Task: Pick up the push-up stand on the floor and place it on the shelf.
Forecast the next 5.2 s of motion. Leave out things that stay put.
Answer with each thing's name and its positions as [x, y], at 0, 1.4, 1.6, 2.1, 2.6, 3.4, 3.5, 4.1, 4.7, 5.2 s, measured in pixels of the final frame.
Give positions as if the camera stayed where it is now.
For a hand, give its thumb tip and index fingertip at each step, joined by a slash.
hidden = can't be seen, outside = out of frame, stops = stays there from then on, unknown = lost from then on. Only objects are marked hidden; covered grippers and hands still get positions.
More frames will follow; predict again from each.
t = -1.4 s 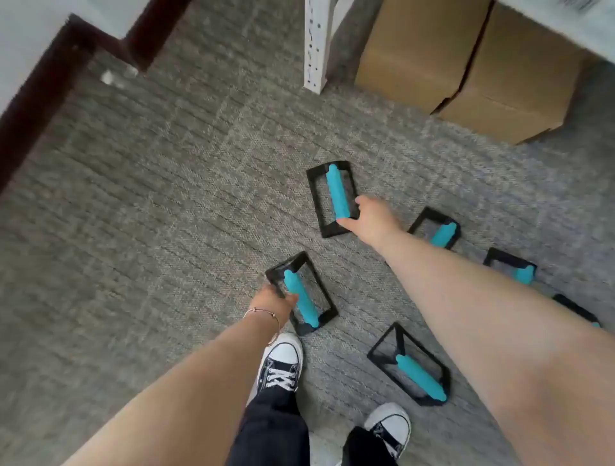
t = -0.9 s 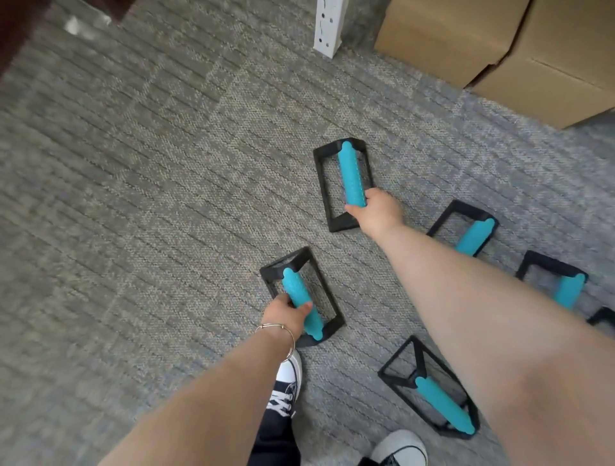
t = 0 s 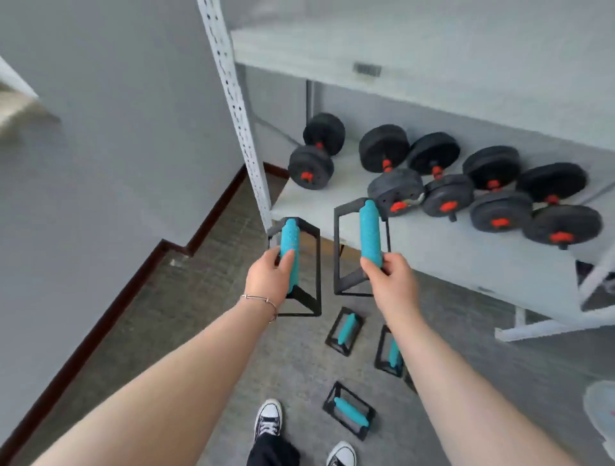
black push-up stand with teal grip: [292, 264] outside outside outside stops
black push-up stand with teal grip: [364, 244] [394, 13] [393, 8] stops
black push-up stand with teal grip: [344, 331] [344, 331] [344, 331] [344, 331] [344, 331] [348, 327] [347, 327] [376, 312] [537, 183] outside
black push-up stand with teal grip: [391, 352] [391, 352] [391, 352] [391, 352] [391, 352] [391, 345] [391, 345] [420, 330] outside outside
left hand: [290, 251]/[288, 255] outside outside [390, 70]/[384, 28] [396, 279]/[389, 249] [350, 338]/[337, 322] [349, 339]/[337, 326] [379, 321]/[368, 316] [533, 195]/[505, 191] [553, 7]/[525, 13]
right hand: [359, 260]/[368, 262] outside/[398, 6] outside [451, 78]/[490, 42] [456, 299]/[477, 285] [384, 352]/[401, 350] [385, 353]/[399, 352] [416, 338]/[422, 344] outside outside

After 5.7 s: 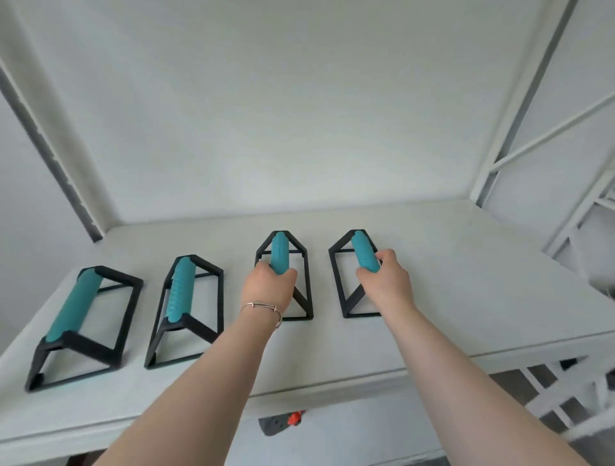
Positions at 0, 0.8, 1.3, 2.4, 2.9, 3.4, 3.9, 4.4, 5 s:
black push-up stand with teal grip: outside outside outside outside outside outside outside outside [450, 280]
black push-up stand with teal grip: outside outside outside outside outside outside outside outside [551, 278]
left hand: [287, 272]/[280, 277] [354, 384]/[325, 345] outside outside outside outside outside outside [492, 263]/[477, 279]
right hand: [364, 270]/[374, 262] [427, 374]/[448, 336] outside outside outside outside outside outside [563, 276]/[569, 281]

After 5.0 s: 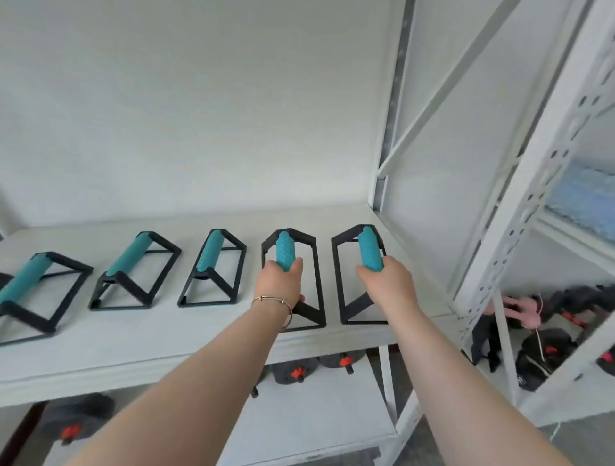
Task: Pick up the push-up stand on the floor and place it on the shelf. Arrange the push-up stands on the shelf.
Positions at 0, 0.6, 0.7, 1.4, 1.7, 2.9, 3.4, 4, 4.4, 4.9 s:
black push-up stand with teal grip: [34, 293] [34, 293] [34, 293] [34, 293] [34, 293] [22, 293] [41, 253] [55, 244] [57, 239] [51, 237]
black push-up stand with teal grip: [135, 268] [135, 268] [135, 268] [135, 268] [135, 268] [122, 279] [141, 240] [143, 237] [142, 233] [141, 231]
black push-up stand with teal grip: [291, 275] [296, 258] stops
black push-up stand with teal grip: [364, 271] [350, 256] [351, 257] [360, 247] stops
left hand: [297, 256]/[289, 271] [300, 240]/[295, 247] [300, 239]/[294, 247] [235, 238]/[218, 225] [119, 251]/[99, 230] outside [17, 233]/[28, 222] [43, 219]/[54, 216] [49, 215]/[61, 213] [47, 215]/[60, 212]
right hand: [361, 267]/[370, 272] [349, 239]/[353, 249] [348, 239]/[354, 250] [282, 227]/[299, 205] [174, 236]/[194, 210] [46, 253]/[69, 244] [89, 225]/[90, 217] [89, 213]/[104, 215] [94, 211]/[109, 212] [99, 211]/[112, 211]

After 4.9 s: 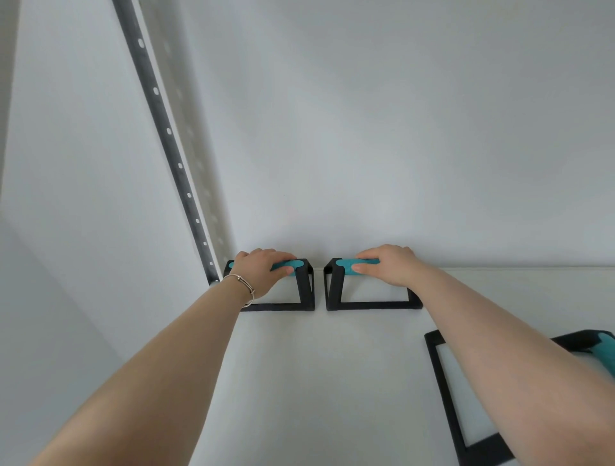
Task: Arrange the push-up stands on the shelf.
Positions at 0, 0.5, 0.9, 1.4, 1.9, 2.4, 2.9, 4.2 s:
black push-up stand with teal grip: [551, 392] [551, 392] [551, 392] [551, 392] [551, 392] [509, 403] [387, 392] [260, 346]
black push-up stand with teal grip: outside outside outside outside outside [605, 401] [506, 377] [387, 343]
left hand: [288, 263]/[294, 257] [289, 263]/[295, 257] [290, 262]/[295, 257] [291, 263]/[294, 258] [410, 294]/[377, 267] [540, 377]/[468, 345] [401, 367]/[386, 337] [280, 325]/[276, 313]
right hand: [353, 263]/[354, 260] [354, 263]/[355, 259] [353, 263]/[354, 261] [353, 264]/[360, 258] [464, 285]/[492, 256] [585, 374]/outside [504, 355]/[525, 349] [367, 324]/[373, 325]

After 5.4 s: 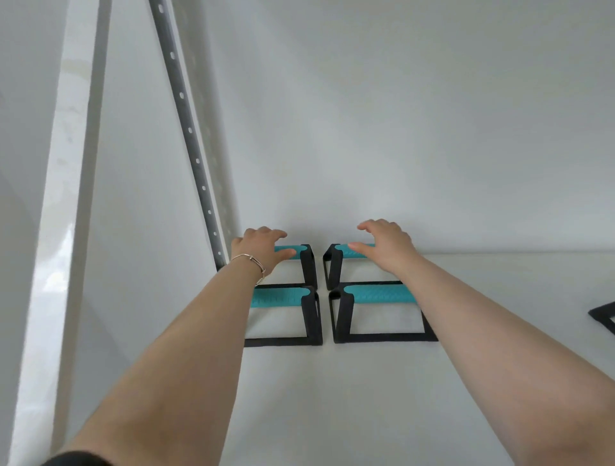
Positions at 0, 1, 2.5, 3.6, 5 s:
left hand: [293, 248]/[284, 234] [283, 247]/[285, 244] [305, 291]/[293, 278] [297, 297]/[292, 285] [297, 297]/[291, 283]
right hand: [350, 243]/[360, 230] [350, 248]/[352, 248] [358, 289]/[373, 286] [357, 295]/[373, 293] [358, 296]/[372, 291]

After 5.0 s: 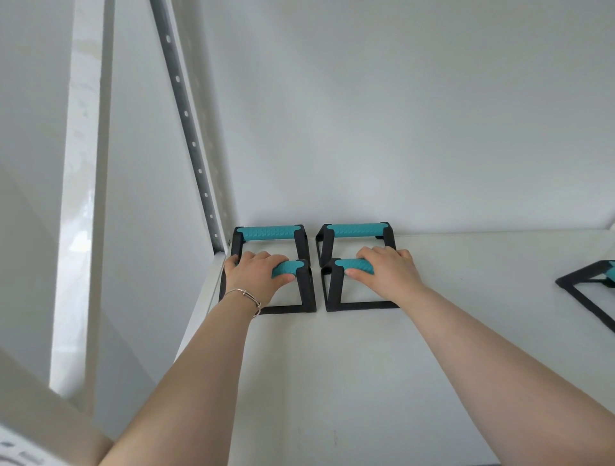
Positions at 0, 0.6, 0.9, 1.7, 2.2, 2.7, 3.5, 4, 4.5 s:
black push-up stand with teal grip: [594, 288] [594, 288] [594, 288] [525, 305] [319, 340] [254, 351] [262, 335] [269, 331] [268, 331]
black push-up stand with teal grip: hidden outside outside outside [470, 343] [398, 351] [387, 337] stops
left hand: [292, 270]/[286, 259] [432, 254]/[411, 221] [607, 267]/[562, 240] [599, 292]/[575, 269] [360, 339]/[356, 314] [287, 338]/[280, 324] [293, 324]/[283, 314] [299, 318]/[288, 313] [296, 316]/[288, 310]
right hand: [348, 268]/[362, 265] [480, 257]/[499, 229] outside outside [464, 338]/[452, 321] [376, 332]/[374, 320] [366, 316]/[365, 311] stops

